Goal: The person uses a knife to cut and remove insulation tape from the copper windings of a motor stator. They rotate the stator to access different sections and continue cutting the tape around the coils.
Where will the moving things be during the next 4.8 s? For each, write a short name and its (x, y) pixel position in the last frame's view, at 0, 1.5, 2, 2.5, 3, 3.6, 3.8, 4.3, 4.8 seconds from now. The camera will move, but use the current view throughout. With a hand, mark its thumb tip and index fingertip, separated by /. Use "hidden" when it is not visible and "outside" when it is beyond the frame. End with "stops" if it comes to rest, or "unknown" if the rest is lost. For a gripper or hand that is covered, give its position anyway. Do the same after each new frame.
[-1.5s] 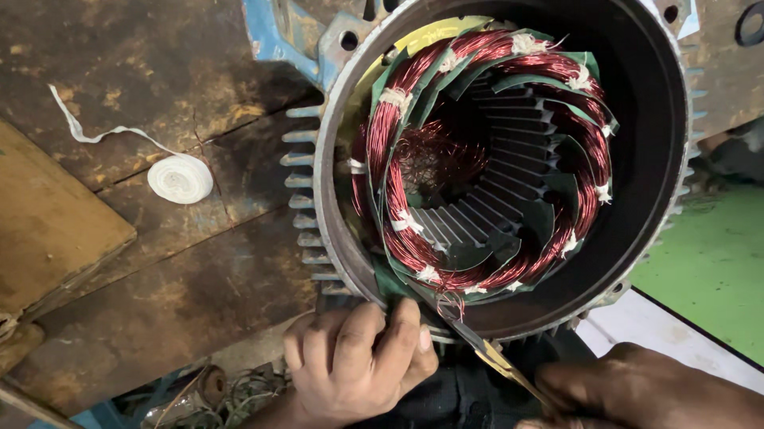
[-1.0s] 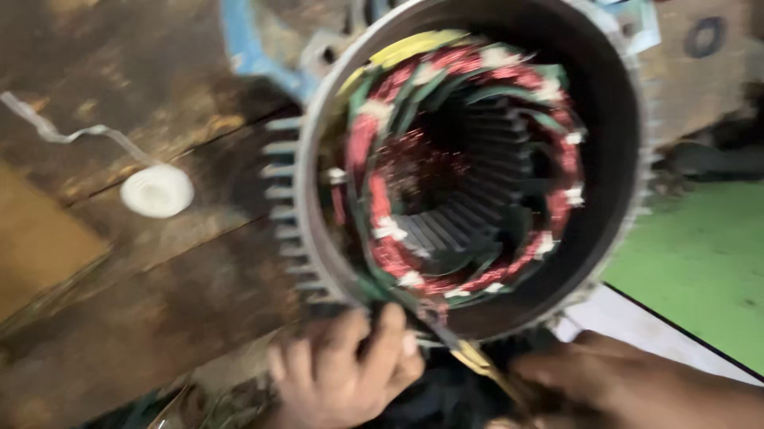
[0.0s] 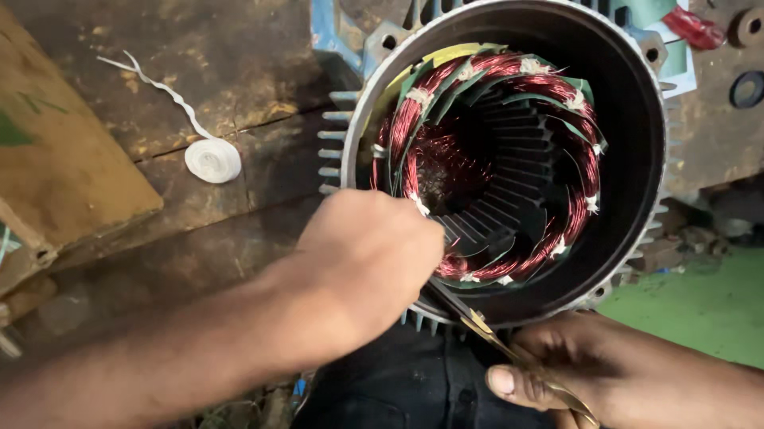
large brass-handled scissors: (477, 323) (455, 320) (455, 321) (726, 330) (642, 287) (639, 286) (646, 287) (682, 241) (595, 179)
left hand: (407, 268)/(400, 278) (386, 286)/(386, 267) (216, 211)/(200, 190) (363, 265)/(354, 224) (412, 225)/(434, 182) (426, 290)/(425, 248) (431, 282)/(442, 249) (476, 290)/(462, 242) (370, 208)/(369, 193)
right hand: (497, 375)/(546, 403) (466, 372)/(519, 409) (466, 393)/(525, 406) (677, 376)/(678, 387) (635, 342)/(629, 347) (631, 343)/(628, 345) (639, 345)/(637, 340) (666, 285)/(659, 294) (580, 190)/(595, 179)

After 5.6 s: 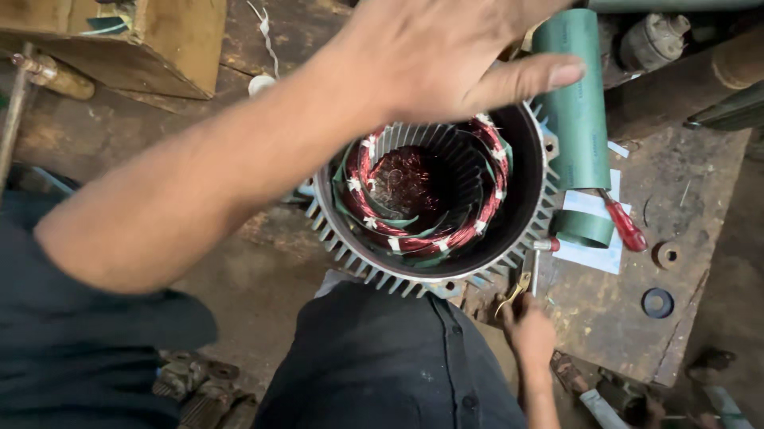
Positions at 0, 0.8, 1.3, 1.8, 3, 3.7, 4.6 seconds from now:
large brass-handled scissors: (521, 284) (514, 303) (524, 307) (627, 371) (406, 399) (424, 323) (434, 265)
left hand: (538, 80)/(540, 13) (331, 252)/(360, 176) (339, 253)/(362, 182) (414, 228)/(430, 195) (452, 245)/(451, 255) (452, 249)/(450, 258) (453, 232)/(455, 244)
right hand: (501, 301)/(519, 301) (504, 313)/(518, 315) (516, 311)/(512, 313) (587, 415)/(600, 421) outside (370, 366)/(390, 380) (417, 323)/(412, 334)

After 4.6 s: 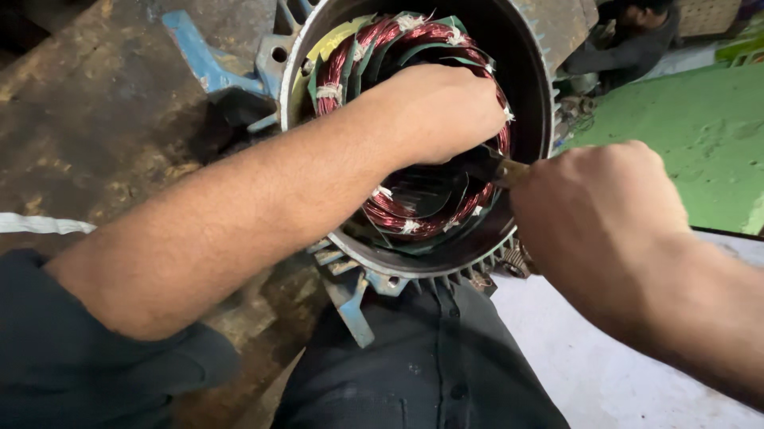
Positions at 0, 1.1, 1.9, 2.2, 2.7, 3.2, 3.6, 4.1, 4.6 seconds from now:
large brass-handled scissors: (506, 173) (615, 258) (588, 201) (611, 152) (613, 134) outside (528, 0) (533, 61) (501, 55)
finned motor stator with copper windings: (415, 125) (415, 125) (415, 125) (418, 122) (394, 130) (332, 145) (335, 157) stops
left hand: (448, 126)/(458, 130) (486, 130)/(474, 129) outside outside outside/(159, 39) (116, 309)/(171, 300) (355, 155)/(349, 132) (349, 84)/(349, 81) (345, 80)/(344, 76)
right hand: (565, 222)/(576, 233) (600, 309)/(625, 316) (564, 239)/(558, 244) (584, 192)/(562, 162) (573, 153)/(546, 124) outside (541, 72)/(565, 30) (587, 93)/(599, 62) (605, 35)/(619, 19)

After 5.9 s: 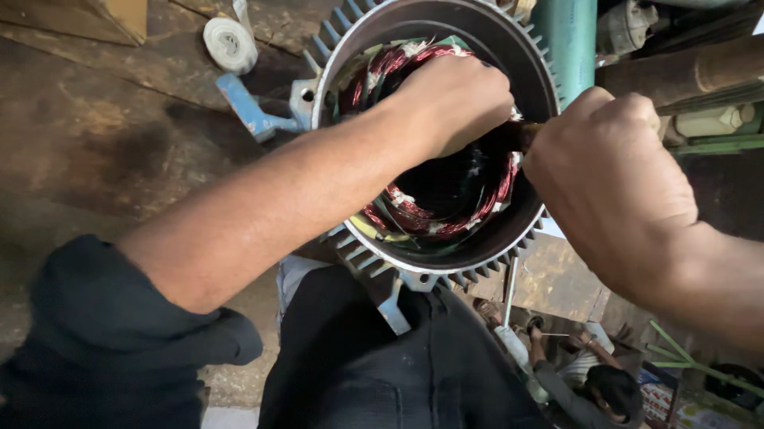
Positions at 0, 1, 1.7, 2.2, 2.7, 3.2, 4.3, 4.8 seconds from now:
large brass-handled scissors: (525, 135) (635, 284) (584, 267) (586, 185) (601, 141) (589, 119) (534, 115) (627, 218)
left hand: (477, 113)/(469, 116) (501, 109)/(575, 72) (479, 123)/(568, 83) (463, 88)/(468, 77) (479, 99)/(473, 95) (486, 97)/(476, 90) (464, 68)/(480, 45) (459, 98)/(534, 9)
right hand: (607, 155)/(626, 161) (610, 316)/(610, 316) (559, 307)/(562, 310) (600, 231)/(628, 221) (652, 168)/(676, 179) (680, 150)/(694, 156) (590, 135)/(611, 125) (595, 230)/(597, 238)

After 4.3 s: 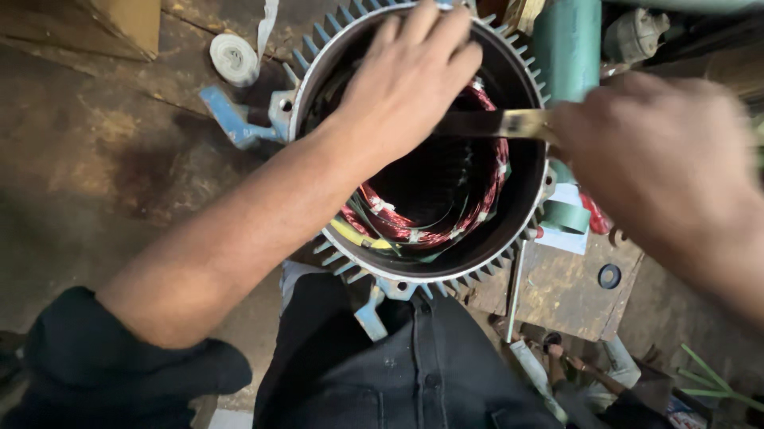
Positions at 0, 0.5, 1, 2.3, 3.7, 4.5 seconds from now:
large brass-handled scissors: (513, 124) (629, 231) (624, 89) (630, 212) (548, 185) (507, 145)
finned motor stator with copper windings: (418, 141) (413, 141) (408, 139) (400, 150) (404, 138) (404, 138)
left hand: (447, 78)/(461, 55) (448, 108)/(517, 19) (409, 97)/outside outside (451, 111)/(449, 111) (449, 121)/(443, 121)
right hand: (570, 144)/(591, 134) (595, 243)/(598, 252) (581, 111)/(570, 94) (567, 204)/(564, 206) (616, 242)/(624, 235) (575, 189)/(580, 201)

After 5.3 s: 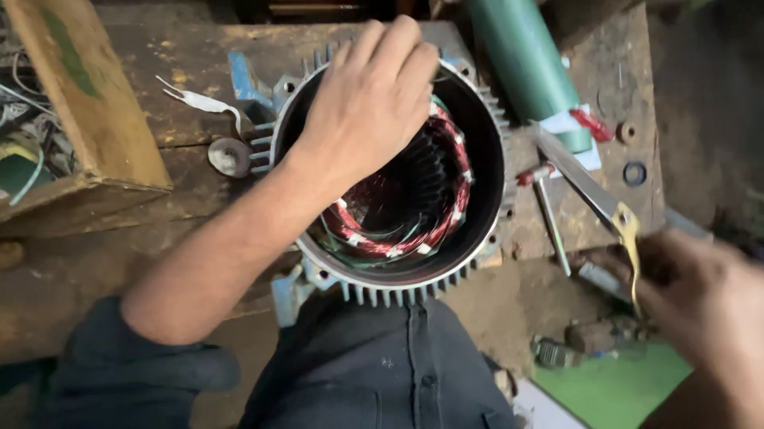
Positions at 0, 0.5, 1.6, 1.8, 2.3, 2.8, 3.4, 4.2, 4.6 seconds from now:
large brass-handled scissors: (621, 219) (558, 191) (475, 89) (467, 99) (441, 101) (441, 136) (600, 158) (479, 6) outside
finned motor stator with copper windings: (387, 167) (381, 166) (378, 160) (378, 160) (378, 160) (378, 160) (370, 160) (365, 163) (370, 159)
left hand: (426, 84)/(427, 57) (382, 129)/(380, 107) (385, 105)/(374, 107) (385, 107)/(376, 111) (391, 105)/(378, 104) (371, 96)/(367, 87) (380, 105)/(398, 17) (271, 222)/(234, 208) (255, 259)/(257, 245)
right hand: (605, 264)/(632, 253) (558, 236)/(593, 223) (536, 67)/(554, 67) (536, 83)/(553, 81) (498, 78)/(515, 83) (488, 114)/(500, 112) (578, 182)/(596, 195) (492, 42)/(452, 45) outside/(439, 28)

